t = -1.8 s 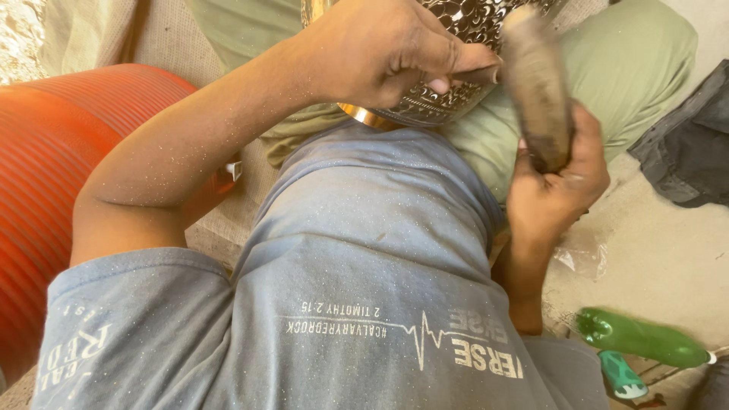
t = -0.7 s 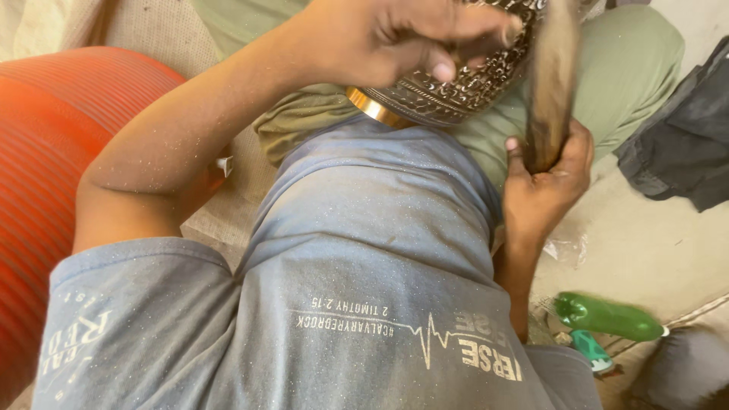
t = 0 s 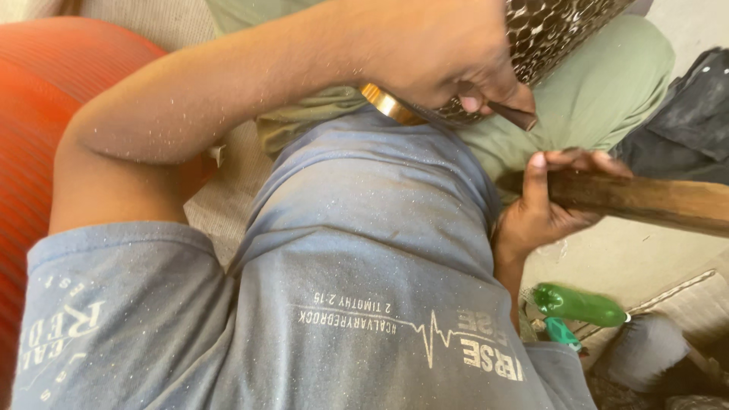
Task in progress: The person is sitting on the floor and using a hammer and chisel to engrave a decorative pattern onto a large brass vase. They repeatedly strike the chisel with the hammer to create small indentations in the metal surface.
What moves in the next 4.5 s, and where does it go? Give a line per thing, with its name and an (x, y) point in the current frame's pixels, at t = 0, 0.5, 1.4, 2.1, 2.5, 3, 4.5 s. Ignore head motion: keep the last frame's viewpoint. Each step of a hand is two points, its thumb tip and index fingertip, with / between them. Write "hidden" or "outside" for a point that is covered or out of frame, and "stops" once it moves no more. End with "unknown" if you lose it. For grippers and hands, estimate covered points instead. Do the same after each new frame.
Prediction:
wooden mallet stick: (644, 200) (662, 133) (614, 110) (642, 160) (638, 159) (569, 114) outside
small metal chisel: (511, 114) (518, 90) (512, 89) (505, 90) (499, 93) (492, 93) (496, 53)
left hand: (478, 112)/(533, 114) (462, 82)/(536, 74) (464, 93)/(537, 76) (454, 92)/(521, 85) (465, 99)/(526, 86) (438, 95)/(519, 85) (444, 69)/(501, 36)
right hand: (534, 151)/(584, 148) (555, 149)/(604, 119) (555, 146)/(615, 126) (544, 140)/(600, 123) (541, 137)/(595, 128) (538, 144)/(566, 131) (645, 101)/(673, 63)

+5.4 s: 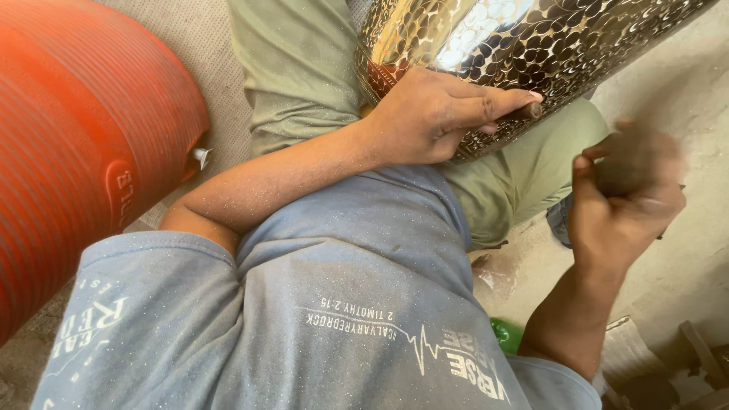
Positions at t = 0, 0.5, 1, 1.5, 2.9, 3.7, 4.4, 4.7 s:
wooden mallet stick: (640, 137) (578, 124) (663, 155) (636, 170) (671, 135) (631, 124) (658, 136) (574, 111)
small metal chisel: (522, 113) (520, 114) (525, 120) (529, 127) (508, 104) stops
left hand: (492, 125)/(534, 100) (491, 127)/(539, 104) (494, 130)/(538, 108) (487, 123)/(540, 116) (486, 115)/(524, 88) (492, 113)/(516, 94) (484, 110)/(519, 92) (479, 112)/(526, 91)
right hand: (581, 162)/(637, 134) (578, 160)/(618, 133) (574, 157)/(646, 135) (587, 186)/(606, 168) (625, 152)/(627, 144) (619, 164)/(624, 156) (631, 151)/(627, 115) (626, 162)/(628, 131)

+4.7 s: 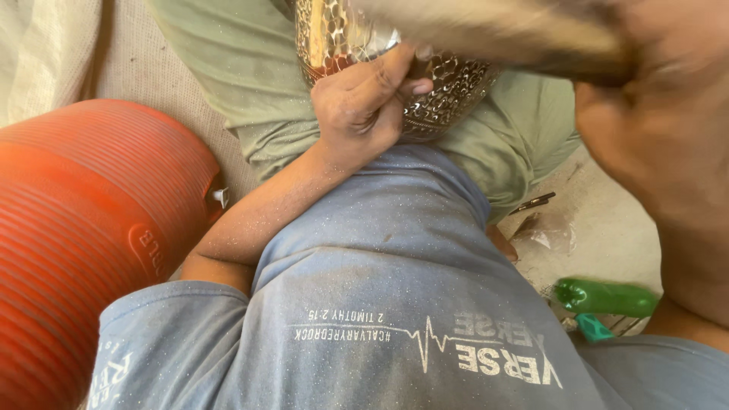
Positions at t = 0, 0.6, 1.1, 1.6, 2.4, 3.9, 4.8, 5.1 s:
wooden mallet stick: (501, 32) (474, 43) (498, 59) (520, 64) (585, 85) (504, 93) (516, 81) (503, 70)
small metal chisel: (419, 59) (419, 75) (424, 71) (430, 75) (429, 76) (431, 87) (437, 86) (441, 78)
left hand: (403, 74)/(422, 34) (416, 75)/(432, 53) (424, 77)/(424, 37) (412, 86)/(444, 50) (422, 86)/(447, 63) (423, 91)/(453, 76) (421, 87)/(463, 65) (415, 82)/(468, 54)
right hand: (596, 71)/(573, 31) (591, 83)/(582, 43) (590, 109)/(609, 66) (545, 105)/(571, 69) (576, 95)/(569, 50) (567, 144)/(580, 97) (567, 132)/(583, 99) (551, 106)/(571, 90)

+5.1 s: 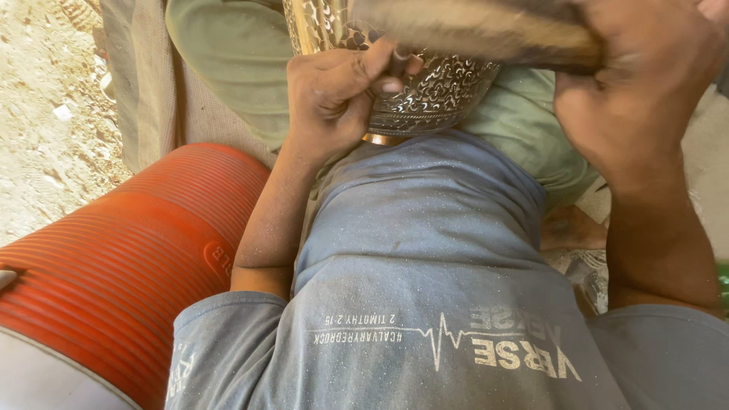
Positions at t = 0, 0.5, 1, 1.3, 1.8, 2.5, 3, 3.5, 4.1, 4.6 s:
wooden mallet stick: (478, 30) (636, 12) outside outside outside outside outside outside outside outside
small metal chisel: (398, 60) (399, 50) (383, 50) (379, 46) (373, 29) (365, 33) (362, 39) (358, 46) (365, 62) (317, 42)
left hand: (383, 69)/(405, 30) (380, 69)/(405, 20) (390, 65)/(386, 15) (385, 60)/(371, 20) (370, 49)/(367, 0) (358, 57)/(345, 4) (354, 60)/(341, 11) (347, 63)/(344, 20) (356, 76)/(355, 42) (355, 76)/(316, 18)
right hand: (553, 56)/(567, 31) (569, 42)/(573, 12) (566, 49)/(560, 5) (568, 47)/outside outside outside (476, 12)/outside (496, 23)/(488, 2) (508, 36)/outside (546, 83)/(600, 34)

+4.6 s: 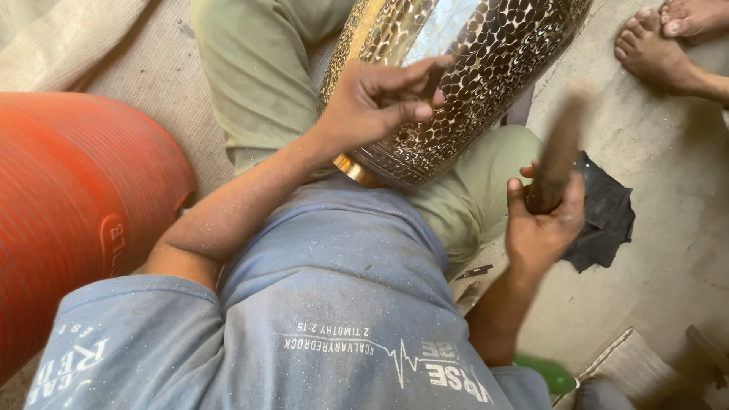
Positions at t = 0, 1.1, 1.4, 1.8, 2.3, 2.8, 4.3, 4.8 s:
wooden mallet stick: (560, 150) (543, 202) (491, 188) (493, 194) (545, 214) (492, 194) (581, 239) (496, 158)
small metal chisel: (433, 80) (475, 157) (473, 158) (475, 160) (478, 160) (479, 161) (491, 148) (463, 159)
left hand: (434, 114)/(454, 67) (456, 163)/(491, 160) (454, 163)/(487, 161) (460, 167)/(481, 167) (458, 167)/(478, 169) (459, 166)/(487, 168) (461, 160)/(481, 156) (439, 162)/(474, 165)
right hand: (506, 179)/(544, 163) (463, 209)/(491, 196) (461, 208)/(491, 196) (465, 211)/(497, 199) (466, 213)/(497, 202) (470, 212)/(502, 204) (486, 196)/(514, 194) (480, 189)/(516, 169)

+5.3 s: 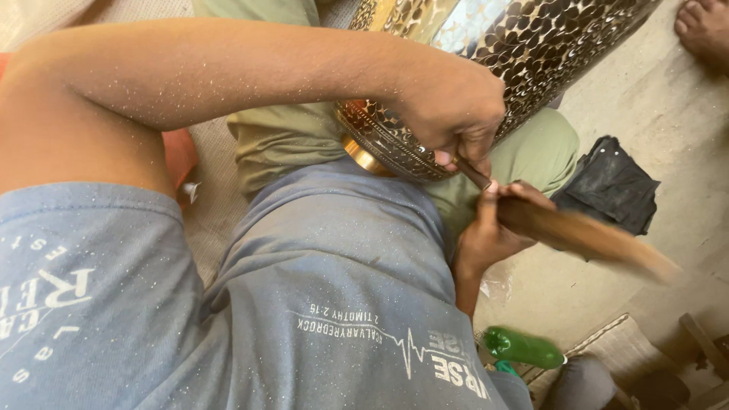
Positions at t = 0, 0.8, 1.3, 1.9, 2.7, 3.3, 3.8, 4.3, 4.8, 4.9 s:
wooden mallet stick: (581, 237) (583, 233) (509, 198) (507, 200) (492, 201) (565, 269) (579, 229) (506, 194) (572, 228) (508, 194)
small metal chisel: (472, 172) (473, 172) (476, 172) (479, 174) (473, 181) (476, 188) (481, 180) (486, 183) stops
left hand: (446, 174)/(474, 185) (452, 177)/(476, 185) (456, 177)/(483, 188) (455, 177)/(483, 188) (454, 187)/(479, 196) (457, 186)/(473, 194) (457, 180)/(487, 184) (466, 182)/(490, 189) (467, 186)/(494, 194) (465, 186)/(494, 195)
right hand: (485, 181)/(508, 194) (481, 176)/(503, 188) (485, 178)/(510, 180) (486, 186)/(509, 190) (488, 185)/(514, 189) (492, 181)/(513, 187) (489, 175)/(511, 176) stops

